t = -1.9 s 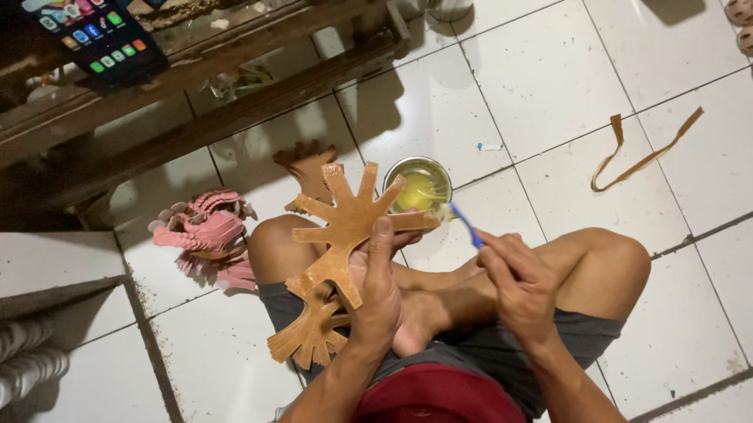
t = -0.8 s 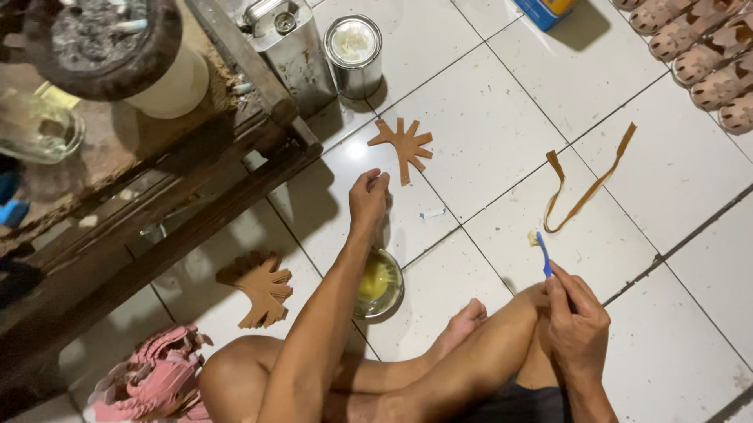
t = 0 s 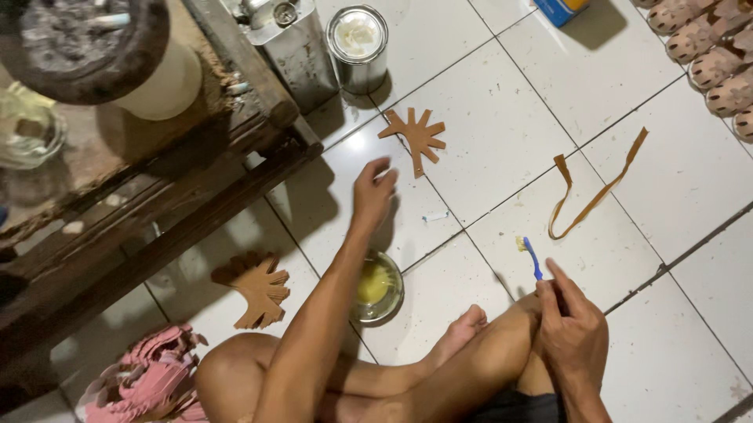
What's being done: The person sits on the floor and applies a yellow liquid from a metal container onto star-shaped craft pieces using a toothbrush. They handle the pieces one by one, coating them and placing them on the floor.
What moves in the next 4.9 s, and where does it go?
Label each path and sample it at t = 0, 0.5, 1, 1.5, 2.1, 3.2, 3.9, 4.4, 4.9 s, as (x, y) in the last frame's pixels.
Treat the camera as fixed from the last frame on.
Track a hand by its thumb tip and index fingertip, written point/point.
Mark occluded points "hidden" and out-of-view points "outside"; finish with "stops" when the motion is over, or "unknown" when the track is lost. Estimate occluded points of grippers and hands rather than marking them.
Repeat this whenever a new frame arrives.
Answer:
blue toothbrush: (533, 258) (407, 277) (392, 274) (403, 269) (396, 273) (403, 269) (393, 266) (659, 230) (466, 295)
stack of brown star-shaped pieces: (259, 290) (259, 290) (261, 269) (267, 268) (267, 268) (202, 392) (205, 396) (200, 396) outside
pile of pink craft pieces: (147, 378) (147, 378) (147, 378) (146, 419) outside stops
left hand: (395, 169)/(390, 157) (273, 284)/(258, 268) (282, 273)/(243, 257) (203, 337)/(187, 316) (178, 388)/(160, 371) (213, 393)/(189, 364) (211, 417)/(202, 415) (212, 414)/(187, 412) (222, 397)/(231, 378)
right hand: (542, 285)/(546, 264) (425, 291)/(419, 274) (414, 290)/(410, 277) (420, 288)/(416, 272) (416, 292)/(412, 274) (420, 289)/(415, 270) (415, 279)/(413, 270) (670, 269)/(663, 250) (482, 321)/(471, 295)

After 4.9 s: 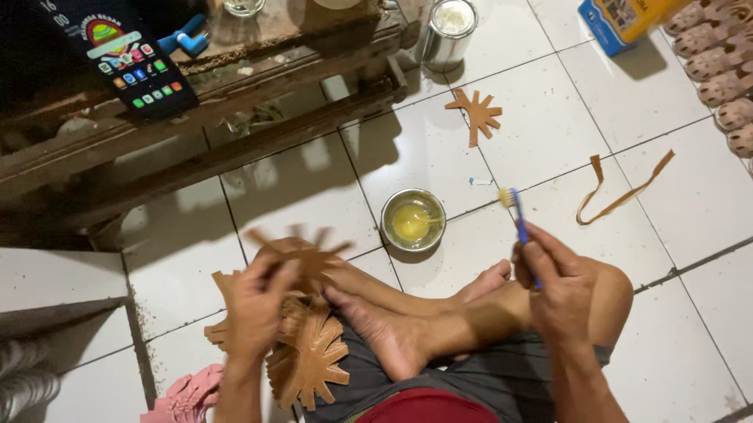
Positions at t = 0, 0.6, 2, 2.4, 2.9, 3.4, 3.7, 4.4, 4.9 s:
blue toothbrush: (520, 226) (454, 265) (514, 225) (480, 239) (483, 252) (501, 260) (475, 271) (513, 236) (462, 269)
brown star-shaped craft piece: (302, 261) (400, 320) (390, 258) (399, 311) (431, 338) (444, 314) (430, 326) (422, 321) (423, 324)
left hand: (294, 267)/(300, 258) (400, 298)/(407, 261) (379, 282)/(383, 258) (394, 285)/(400, 271) (420, 311)/(431, 307) (446, 284)/(452, 260) (436, 293)/(443, 263) (423, 291)/(427, 263) (426, 296)/(429, 262)
right hand: (531, 248)/(524, 227) (477, 290)/(471, 264) (525, 250)/(517, 236) (494, 268)/(484, 246) (495, 264)/(470, 257) (516, 289)/(511, 266) (498, 295)/(494, 271) (527, 266)/(526, 242) (488, 293)/(482, 268)

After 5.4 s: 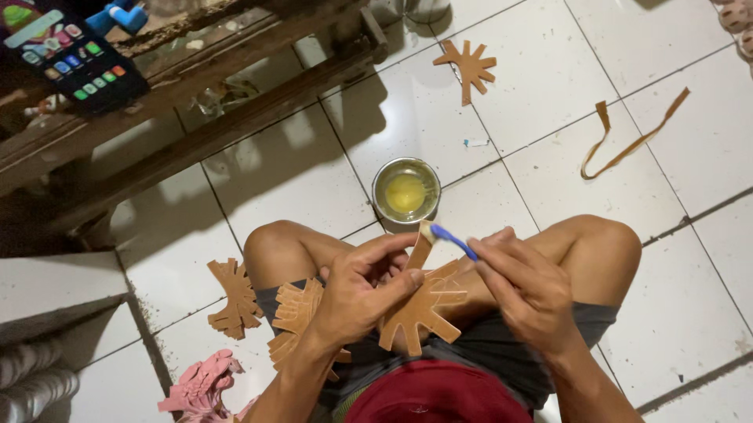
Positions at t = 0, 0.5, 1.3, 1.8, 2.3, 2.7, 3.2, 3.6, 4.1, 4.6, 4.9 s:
blue toothbrush: (455, 242) (484, 224) (729, 252) (478, 247) (509, 203) (473, 249) (528, 198) (471, 249) (485, 248) (479, 247) (465, 246)
brown star-shaped craft piece: (415, 303) (434, 292) (411, 267) (419, 291) (414, 285) (414, 289) (400, 271) (402, 280) (401, 281) (390, 264) (391, 265)
left hand: (420, 275)/(422, 235) (426, 278)/(428, 253) (409, 262)/(411, 239) (426, 274)/(431, 247) (417, 277)/(419, 242) (422, 281)/(430, 252) (408, 277)/(411, 242) (405, 273)/(422, 241) (401, 271)/(421, 244) (388, 255)/(394, 230) (387, 254)/(395, 228)
right hand: (486, 260)/(478, 232) (468, 262)/(464, 251) (737, 225)/(701, 258) (503, 270)/(494, 245) (531, 233)/(522, 212) (508, 270)/(496, 249) (536, 231)/(529, 209) (500, 271)/(489, 251) (504, 269)/(494, 247) (505, 272)/(495, 249) (492, 267)/(485, 245)

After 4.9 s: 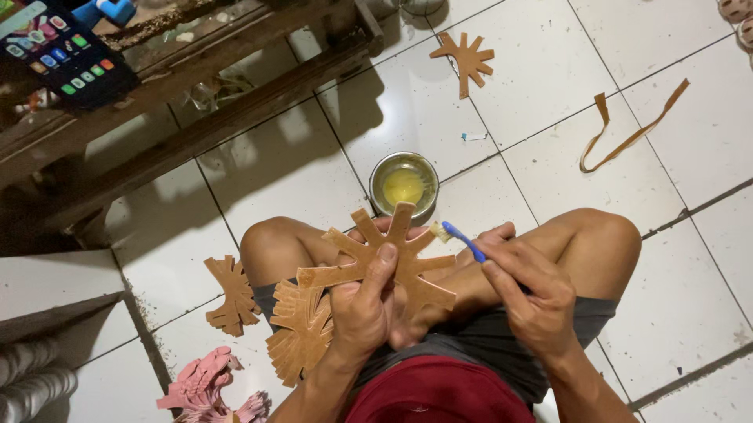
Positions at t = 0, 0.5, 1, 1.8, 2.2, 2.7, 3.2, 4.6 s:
blue toothbrush: (464, 240) (517, 197) (456, 238) (407, 190) (521, 179) (439, 225) (446, 217) hidden
brown star-shaped craft piece: (388, 260) (374, 244) (375, 240) (322, 245) (318, 237) (338, 226) (345, 219) (322, 188)
long thin brown strap: (625, 143) (625, 143) (625, 143) (625, 143) (625, 143) (625, 143) (625, 143) (650, 137)
left hand: (384, 249)/(392, 222) (380, 251)/(375, 214) (388, 241)/(374, 209) (329, 248)/(342, 227) (342, 239)/(344, 221) (373, 227)/(365, 197) (379, 224)/(381, 204) (316, 199)/(332, 192)
right hand: (491, 261)/(483, 239) (524, 231)/(519, 210) (478, 262)/(473, 239) (418, 201)/(418, 194) (539, 200)/(535, 186) (461, 249)/(454, 227) (471, 243)/(464, 223) (623, 123)/(614, 122)

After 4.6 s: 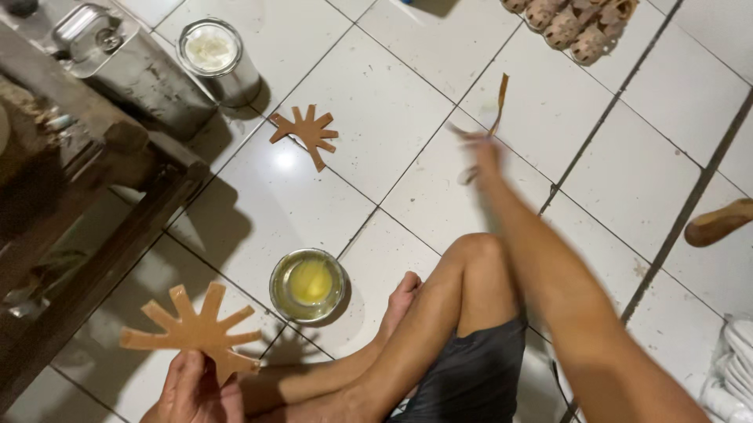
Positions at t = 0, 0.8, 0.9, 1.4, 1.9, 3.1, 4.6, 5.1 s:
brown star-shaped craft piece: (198, 333) (288, 164) (288, 149) (302, 146) (302, 147) (291, 140) stops
long thin brown strap: (492, 132) (560, 175) stops
left hand: (194, 350)/(212, 329) (278, 173)/(284, 171) (282, 161)/(288, 157) (293, 162)/(302, 161) (290, 161)/(298, 160) (272, 146)/(280, 153) (287, 157)/(289, 159) (284, 157)/(294, 165)
right hand: (466, 128)/(459, 128) (462, 191)/(458, 186) (461, 189)/(457, 184) (461, 191)/(454, 190) stops

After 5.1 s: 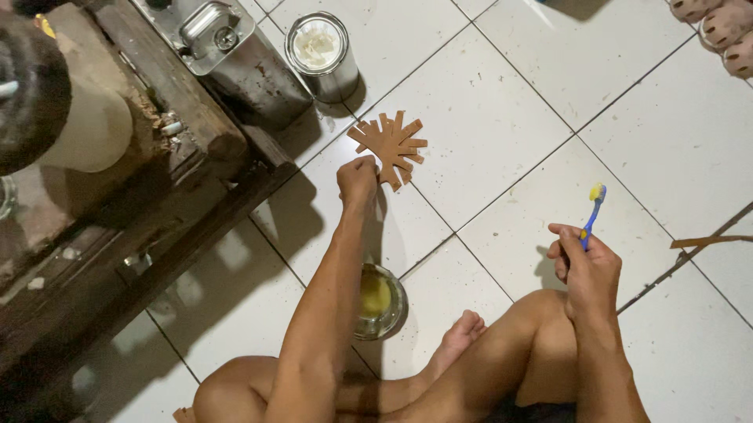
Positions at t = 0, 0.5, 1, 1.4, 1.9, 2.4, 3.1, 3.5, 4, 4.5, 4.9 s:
blue toothbrush: (591, 217) (588, 214) (570, 201) (471, 227) (378, 279) (405, 264) (414, 374) (360, 402) (374, 354) (382, 422) (379, 416)
left hand: (372, 156)/(380, 164) (378, 155)/(382, 157) (262, 250)/(252, 236) (154, 422)/(148, 415) outside outside outside outside outside outside outside
right hand: (563, 230)/(551, 229) (561, 228)/(550, 228) (568, 224)/(555, 214) (482, 247)/(475, 233) (397, 292)/(392, 278) (431, 276)/(425, 267) (446, 400)/(428, 377) outside/(373, 404) (410, 385)/(392, 360) outside outside/(399, 405)

